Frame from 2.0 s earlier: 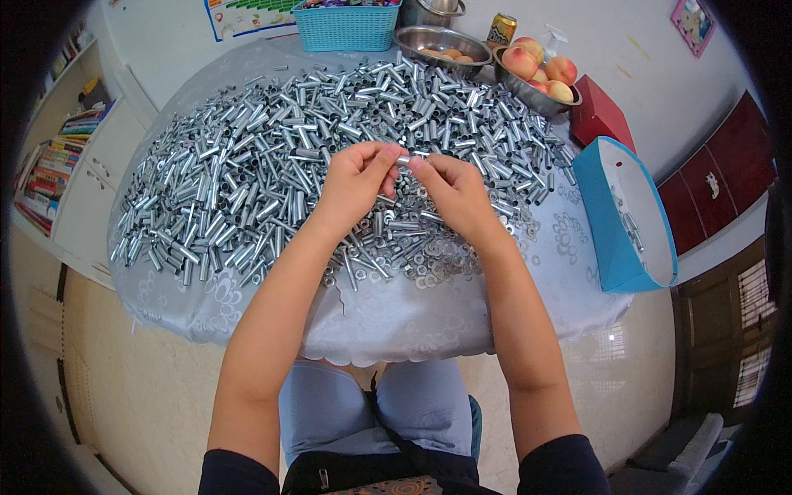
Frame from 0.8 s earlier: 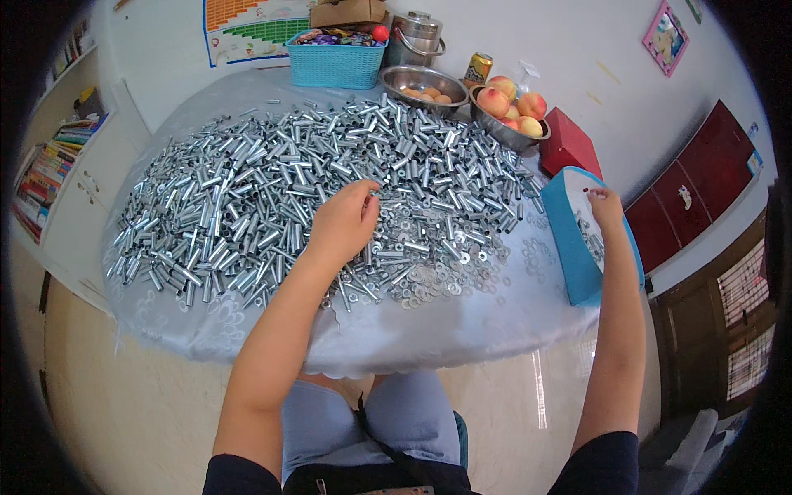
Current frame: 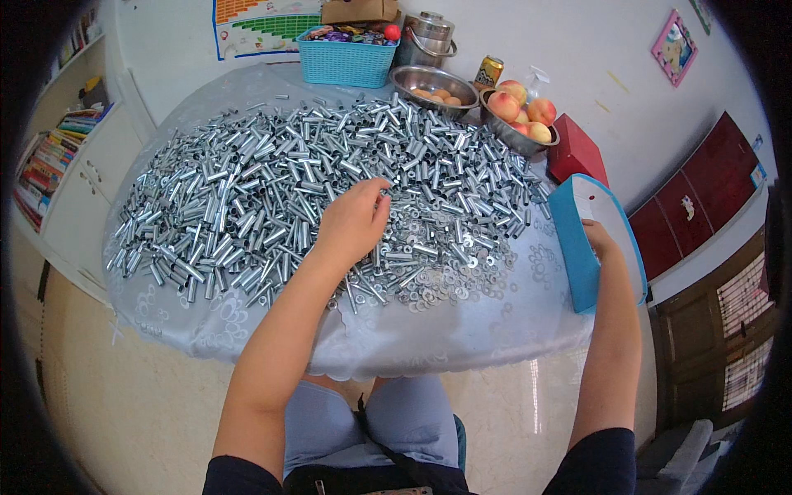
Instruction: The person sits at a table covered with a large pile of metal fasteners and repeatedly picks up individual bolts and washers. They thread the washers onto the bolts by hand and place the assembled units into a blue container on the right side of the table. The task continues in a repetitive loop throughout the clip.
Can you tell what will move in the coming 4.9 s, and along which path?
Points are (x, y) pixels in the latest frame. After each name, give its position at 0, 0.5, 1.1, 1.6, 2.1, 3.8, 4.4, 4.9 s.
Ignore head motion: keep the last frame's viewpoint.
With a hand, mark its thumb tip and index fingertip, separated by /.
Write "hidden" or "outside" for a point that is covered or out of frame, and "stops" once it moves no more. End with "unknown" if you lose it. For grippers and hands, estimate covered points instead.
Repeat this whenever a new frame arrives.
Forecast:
silver bolt with sleeve: hidden hidden hidden (386, 209) (390, 210) (405, 201) stops
left hand: (386, 202)/(384, 188) (381, 208)/(378, 193) (379, 219)/(378, 190) (371, 214)/(377, 185) (370, 204)/(384, 180) (388, 219)/(394, 197) (396, 225)/(395, 195) (397, 216)/(392, 183)
right hand: (569, 227)/(569, 226) (483, 179)/(484, 169) (396, 222)/(402, 196) (398, 222)/(398, 202) (404, 222)/(404, 209) (423, 195)/(426, 189) (412, 210)/(411, 200) (414, 208)/(412, 186)

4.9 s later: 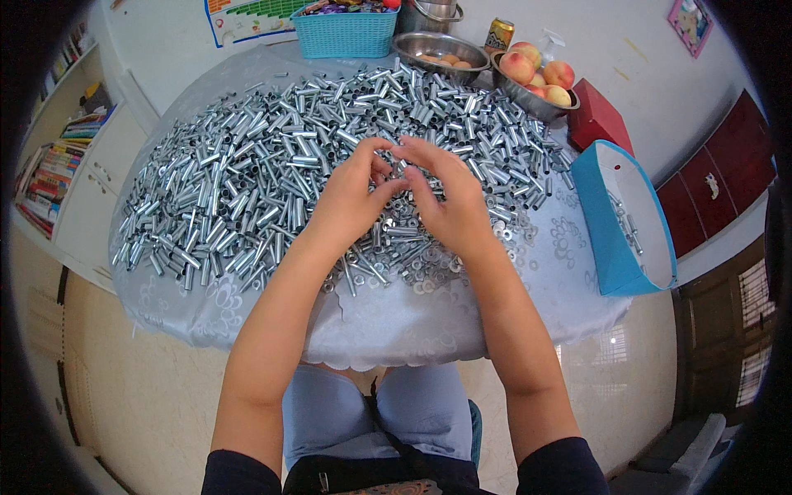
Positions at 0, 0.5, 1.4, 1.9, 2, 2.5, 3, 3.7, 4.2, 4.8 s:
silver bolt with sleeve: (396, 168) (369, 152) (383, 155) (395, 164) (396, 164) (397, 164) (388, 153) (412, 163) (385, 148) (408, 160)
flat metal washer: hidden hidden (410, 189) (416, 167) (417, 166) (413, 163) hidden hidden hidden hidden
small metal lock washer: hidden hidden hidden hidden hidden hidden hidden hidden (424, 197) (427, 152)
left hand: (397, 187)/(389, 151) (381, 156)/(378, 147) (365, 148)/(373, 150) (375, 153)/(380, 158) (376, 153)/(380, 158) (379, 156)/(379, 159) (369, 151)/(375, 152) (399, 158)/(409, 165) (376, 145)/(389, 155) (393, 159)/(401, 174)
right hand: (412, 177)/(408, 151) (429, 170)/(422, 148) (421, 199)/(416, 189) (425, 168)/(421, 153) (428, 166)/(423, 148) (426, 167)/(420, 150) (400, 198)/(391, 158) (430, 187)/(405, 147) (432, 202)/(433, 198) (434, 155)/(434, 150)

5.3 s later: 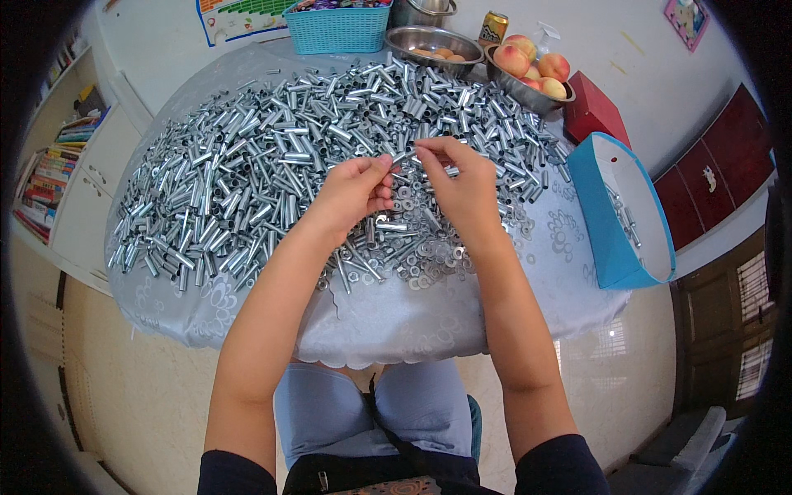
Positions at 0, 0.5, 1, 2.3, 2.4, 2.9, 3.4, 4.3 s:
silver bolt with sleeve: (402, 157) (388, 153) (381, 149) (384, 150) (387, 151) (399, 158) stops
small metal nut: hidden hidden hidden (407, 177) (412, 159) stops
left hand: (389, 157)/(396, 176) (377, 149)/(388, 164) (371, 147)/(381, 159) (374, 151)/(383, 161) (376, 151)/(385, 164) (383, 157)/(390, 175) stops
right hand: (426, 154)/(425, 144) (423, 157)/(410, 138) (423, 184)/(414, 176) (419, 182)/(414, 175) (420, 167)/(417, 161) (420, 157)/(413, 142) (424, 164)/(420, 150) (416, 165)/(422, 166)

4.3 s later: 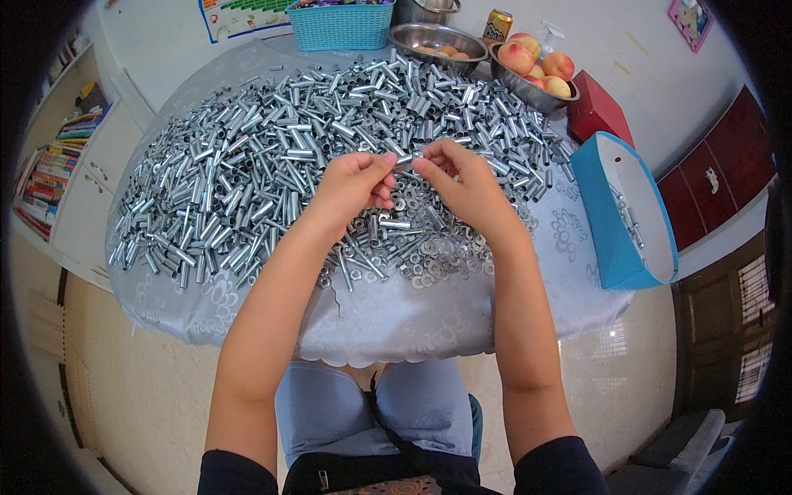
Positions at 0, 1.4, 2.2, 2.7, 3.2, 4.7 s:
silver bolt with sleeve: (405, 160) (414, 168) (410, 164) (417, 170) (414, 163) (600, 130)
left hand: (393, 155)/(393, 179) (402, 158)/(400, 181) (400, 156)/(396, 182) (407, 162)/(406, 181) (401, 158)/(408, 162) (385, 142)/(394, 158)
right hand: (420, 163)/(426, 163) (424, 159)/(425, 181) (421, 164)/(429, 187) (422, 161)/(429, 190) (419, 168)/(427, 182) (610, 148)/(591, 143)

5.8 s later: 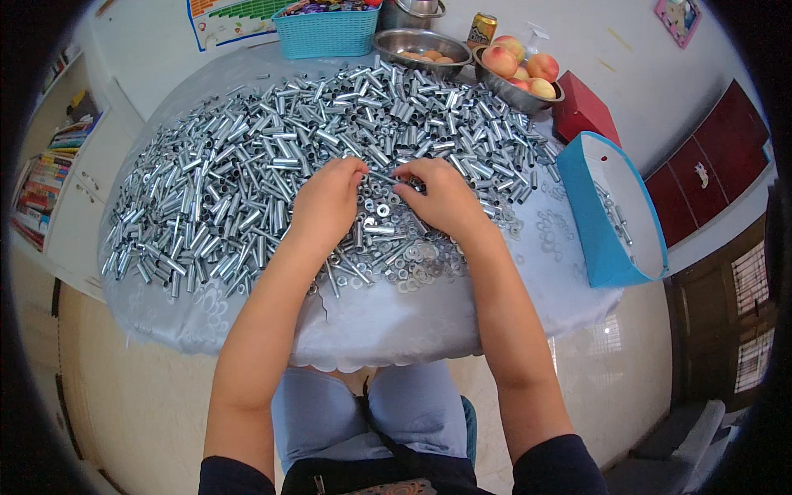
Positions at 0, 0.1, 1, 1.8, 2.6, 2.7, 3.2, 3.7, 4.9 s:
silver bolt with sleeve: (385, 178) (379, 177) (405, 161) (397, 162) (394, 167) (393, 166) (378, 167) (365, 148) (379, 155)
left hand: (358, 174)/(360, 168) (350, 171)/(353, 166) (379, 168)/(374, 136) (374, 174)/(374, 156) (397, 182)/(392, 156) (396, 176)/(387, 155) (374, 160)/(380, 142) (355, 144)/(354, 137) (360, 150)/(363, 150)
right hand: (402, 188)/(401, 176) (399, 191)/(398, 178) (418, 159)/(425, 158) (422, 160)/(421, 157) (410, 168)/(403, 143) (407, 170)/(400, 137) (420, 182)/(411, 172) (409, 195)/(394, 178) (395, 176)/(396, 167)

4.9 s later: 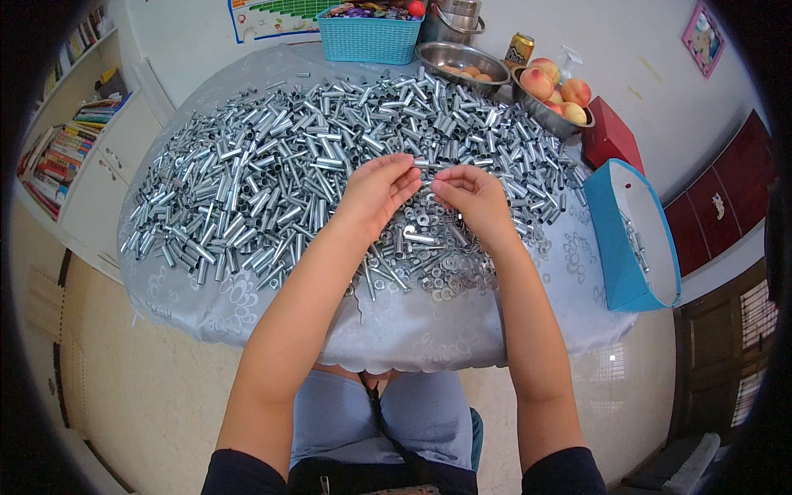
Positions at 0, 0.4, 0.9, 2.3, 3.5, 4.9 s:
few metal washers: (436, 181) (449, 173) (451, 168) (459, 176) (469, 189) (471, 184)
right hand: (437, 187)/(437, 179) (456, 170)/(451, 167) (458, 167)/(452, 157) (473, 166)/(457, 162) (471, 171)/(465, 151) (474, 166)/(471, 142)

